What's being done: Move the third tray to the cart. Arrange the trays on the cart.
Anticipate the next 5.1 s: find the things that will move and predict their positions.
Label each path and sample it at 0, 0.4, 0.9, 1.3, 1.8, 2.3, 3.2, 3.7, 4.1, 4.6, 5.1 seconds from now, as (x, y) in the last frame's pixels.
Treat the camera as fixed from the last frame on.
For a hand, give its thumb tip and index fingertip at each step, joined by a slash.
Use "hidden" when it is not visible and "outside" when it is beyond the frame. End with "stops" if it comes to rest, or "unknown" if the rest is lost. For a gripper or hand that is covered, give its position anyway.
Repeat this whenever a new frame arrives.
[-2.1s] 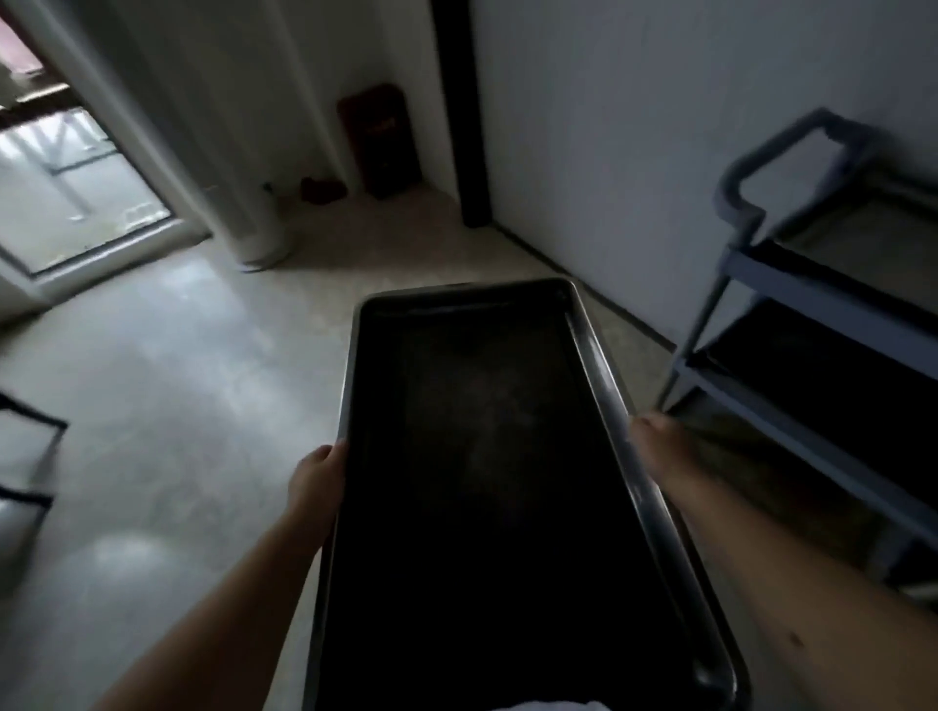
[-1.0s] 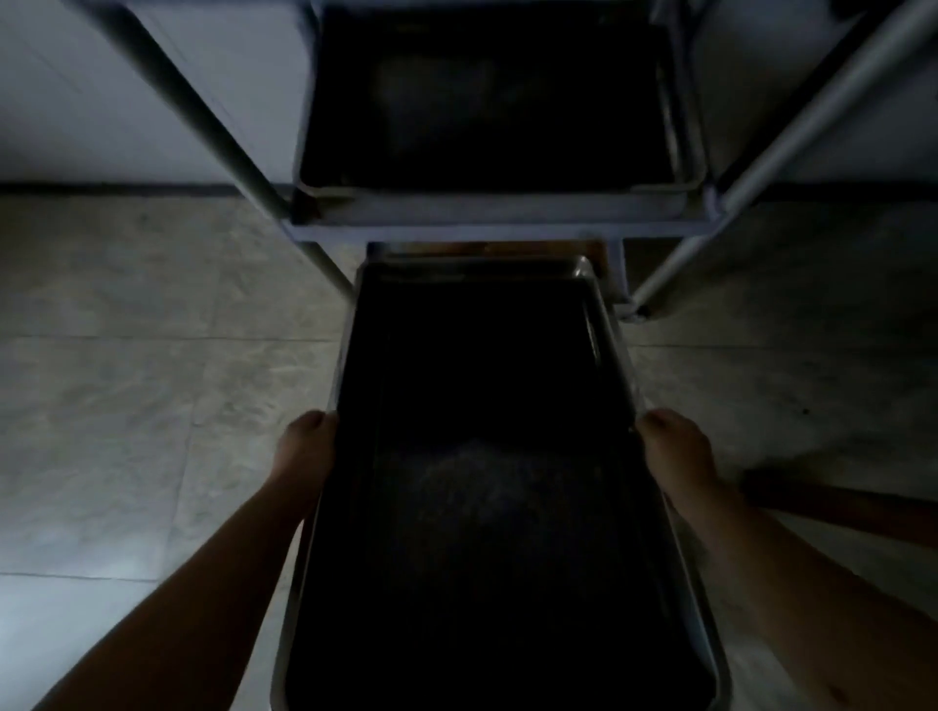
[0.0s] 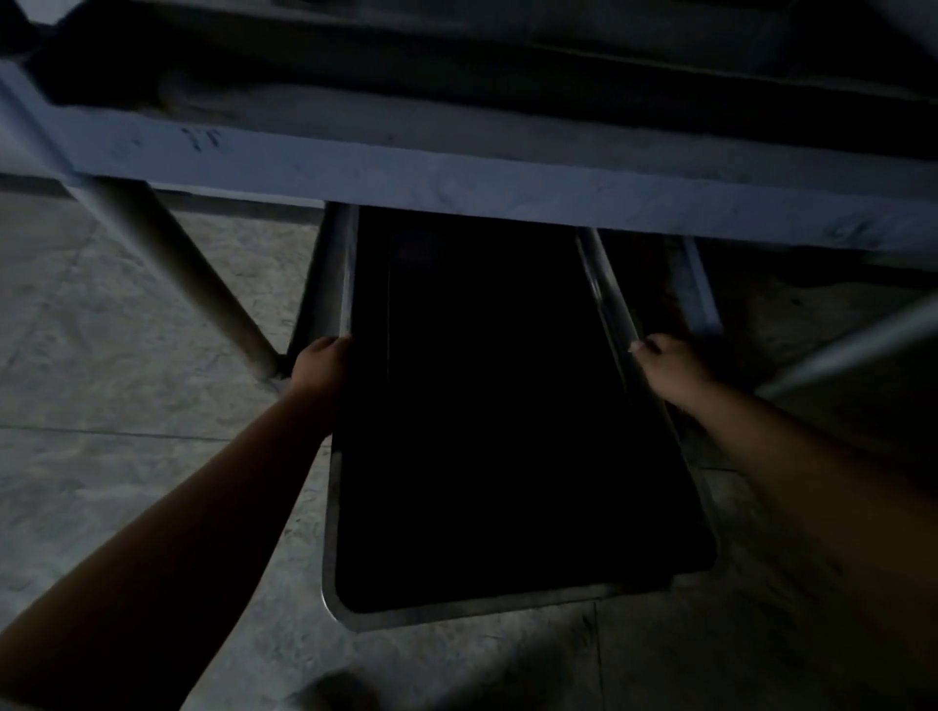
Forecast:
dark metal tray: (491, 374) (490, 374) (491, 361) (500, 360) (486, 320) (509, 295) (504, 274) (578, 300) stops
left hand: (358, 342)/(367, 350) (352, 365)/(361, 384) (374, 388)/(388, 399) (375, 388)/(390, 393) (441, 413)/(455, 410) (524, 386)/(539, 393) (461, 361)/(443, 341) (580, 428)/(510, 324) unknown
right hand: (630, 344)/(632, 355) (651, 378)/(650, 363) (638, 364)/(681, 331) (662, 499)/(655, 519) (690, 377)/(691, 380) (569, 412)/(583, 408) (593, 366)/(603, 362) (626, 464)/(663, 358) unknown

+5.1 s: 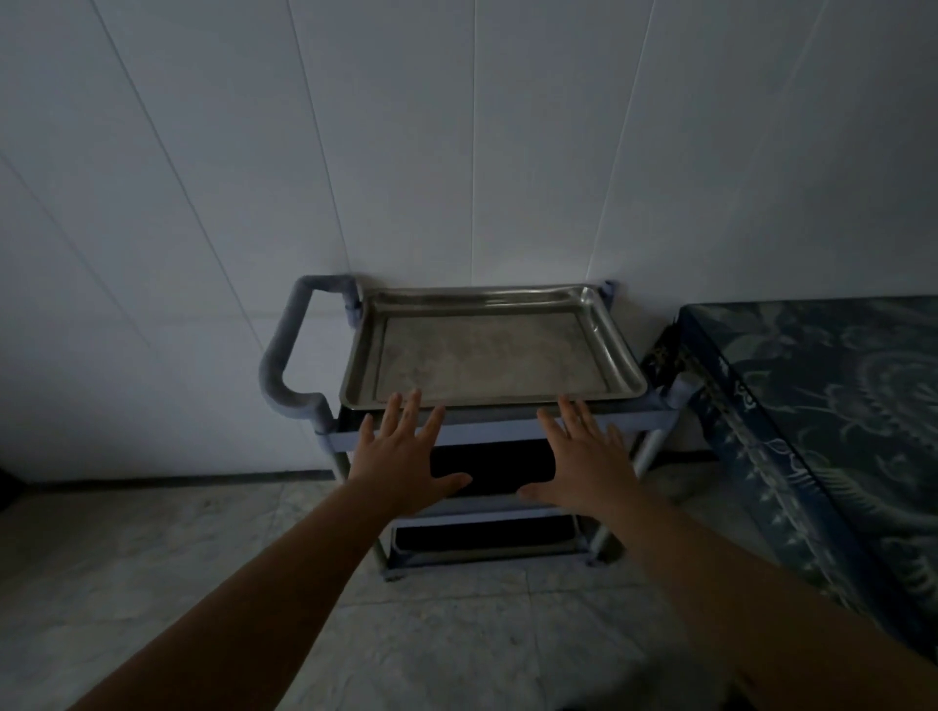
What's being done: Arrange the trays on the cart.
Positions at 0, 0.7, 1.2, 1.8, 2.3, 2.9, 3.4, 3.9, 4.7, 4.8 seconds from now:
left hand: (471, 474)/(438, 399) (448, 436)/(447, 408) (454, 446)/(448, 420) (465, 541)/(438, 476) (493, 548)/(468, 493) (462, 519)/(449, 494) (462, 522)/(448, 512) (464, 530)/(449, 497) (453, 583)/(447, 539) (448, 583)/(446, 541)
right hand: (515, 493)/(543, 406) (546, 419)/(550, 411) (540, 427)/(549, 416) (522, 554)/(548, 483) (530, 538)/(546, 484) (524, 515)/(530, 486) (525, 509)/(535, 504) (522, 531)/(532, 495) (503, 574)/(506, 535) (500, 571)/(502, 536)

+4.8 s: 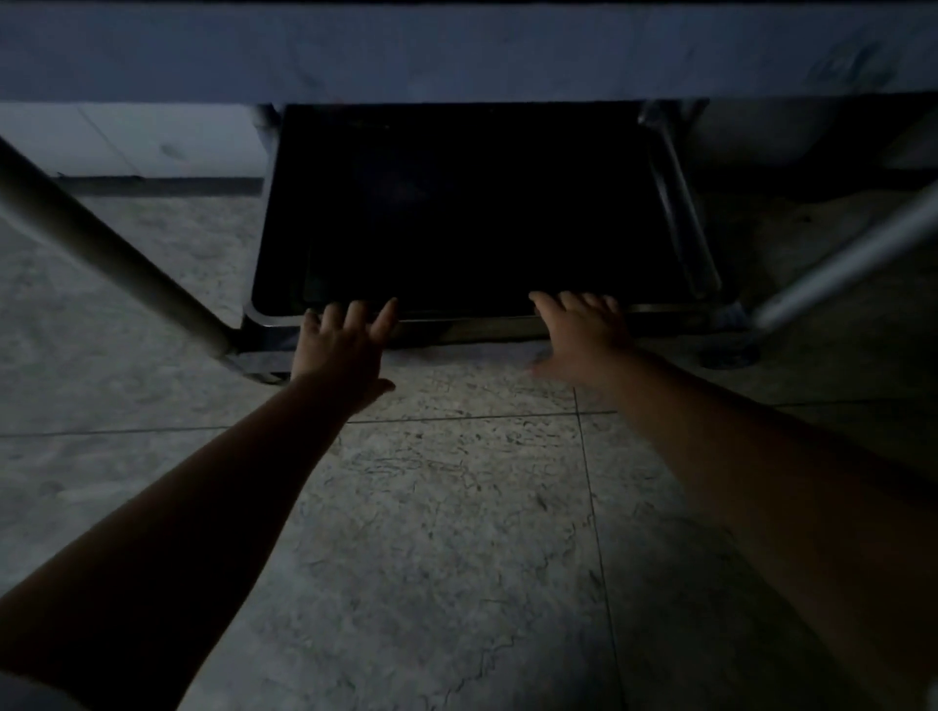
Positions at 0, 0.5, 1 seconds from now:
dark metal tray: (476, 205) (480, 222) (492, 235)
left hand: (396, 389)/(389, 296) (390, 368)/(368, 333) (383, 369)/(363, 344)
right hand: (525, 367)/(535, 290) (535, 349)/(544, 313) (542, 345)/(543, 327)

